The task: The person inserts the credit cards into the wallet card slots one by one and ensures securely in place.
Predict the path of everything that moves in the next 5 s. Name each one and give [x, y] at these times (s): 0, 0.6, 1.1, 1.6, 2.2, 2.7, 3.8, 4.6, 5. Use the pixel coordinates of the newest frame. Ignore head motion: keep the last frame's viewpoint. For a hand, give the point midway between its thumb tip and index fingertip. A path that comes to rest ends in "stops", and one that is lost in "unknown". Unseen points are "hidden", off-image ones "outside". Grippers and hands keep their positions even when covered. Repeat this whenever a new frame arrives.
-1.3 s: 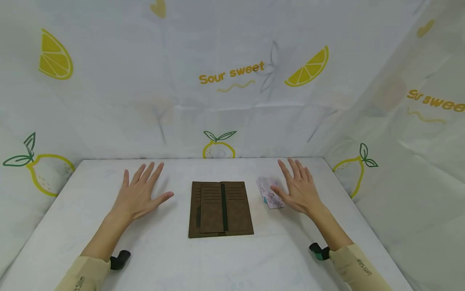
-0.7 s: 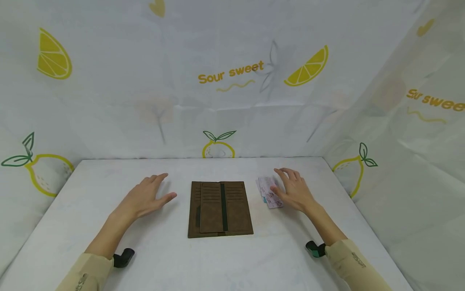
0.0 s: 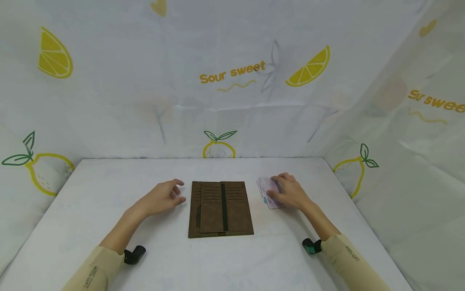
pale pink floral card: [270, 188] [270, 189] [271, 189] [271, 190] [259, 185] [248, 185] [235, 190] stops
left hand: [190, 193] [196, 193] [197, 195] [197, 195] [198, 193] stops
right hand: [276, 185] [276, 187] [279, 185] [279, 181] [269, 177] [258, 176] [245, 182] [246, 187] [246, 191]

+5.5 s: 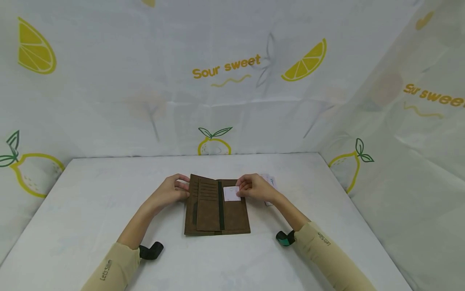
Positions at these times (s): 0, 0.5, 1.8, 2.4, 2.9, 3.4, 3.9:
right hand: [242, 192] [243, 195] [246, 195] [269, 182] [272, 178] [271, 179] [271, 174]

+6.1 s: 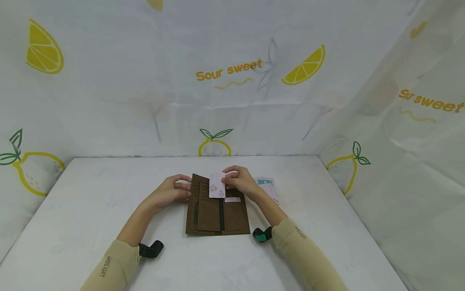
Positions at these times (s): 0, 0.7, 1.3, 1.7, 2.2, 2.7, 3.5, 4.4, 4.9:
pale pink floral card: [217, 185] [212, 187] [209, 188] [209, 190] [209, 193] [209, 196] stops
right hand: [228, 177] [222, 179] [220, 181] [221, 185] [220, 191] [220, 196] [221, 196] [253, 186] [268, 187]

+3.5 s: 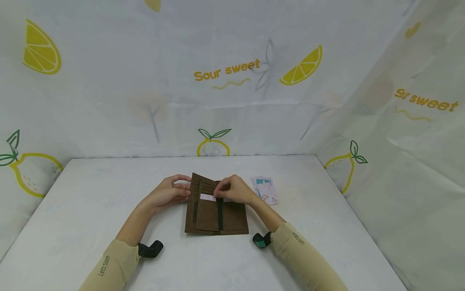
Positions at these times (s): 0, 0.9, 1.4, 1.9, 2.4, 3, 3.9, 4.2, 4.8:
pale pink floral card: [267, 193] [267, 193] [267, 193] [267, 194] [268, 193] [264, 189] [243, 183] [241, 183] [233, 184]
right hand: [220, 196] [252, 185] [267, 187] [272, 189] [273, 188] [271, 180] [252, 175] [248, 175] [241, 176]

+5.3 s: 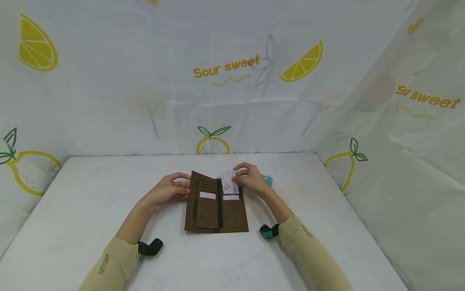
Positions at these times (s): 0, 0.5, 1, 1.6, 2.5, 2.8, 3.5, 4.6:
right hand: [238, 176] [239, 177] [241, 182] [242, 187] [242, 191] [242, 191] [256, 182] [273, 183]

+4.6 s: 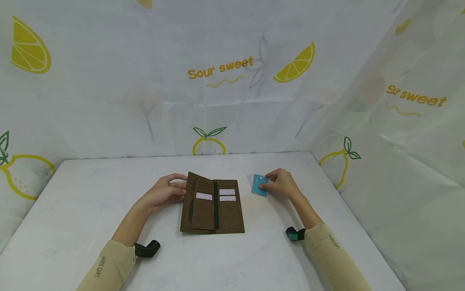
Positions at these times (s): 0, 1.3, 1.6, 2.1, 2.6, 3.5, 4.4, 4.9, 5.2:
blue card: [259, 185] [255, 182] [247, 180] [235, 179] [224, 180] [214, 181] [205, 181] stops
right hand: [269, 183] [264, 176] [257, 174] [244, 173] [233, 174] [222, 173] [213, 174] [215, 177] [216, 180]

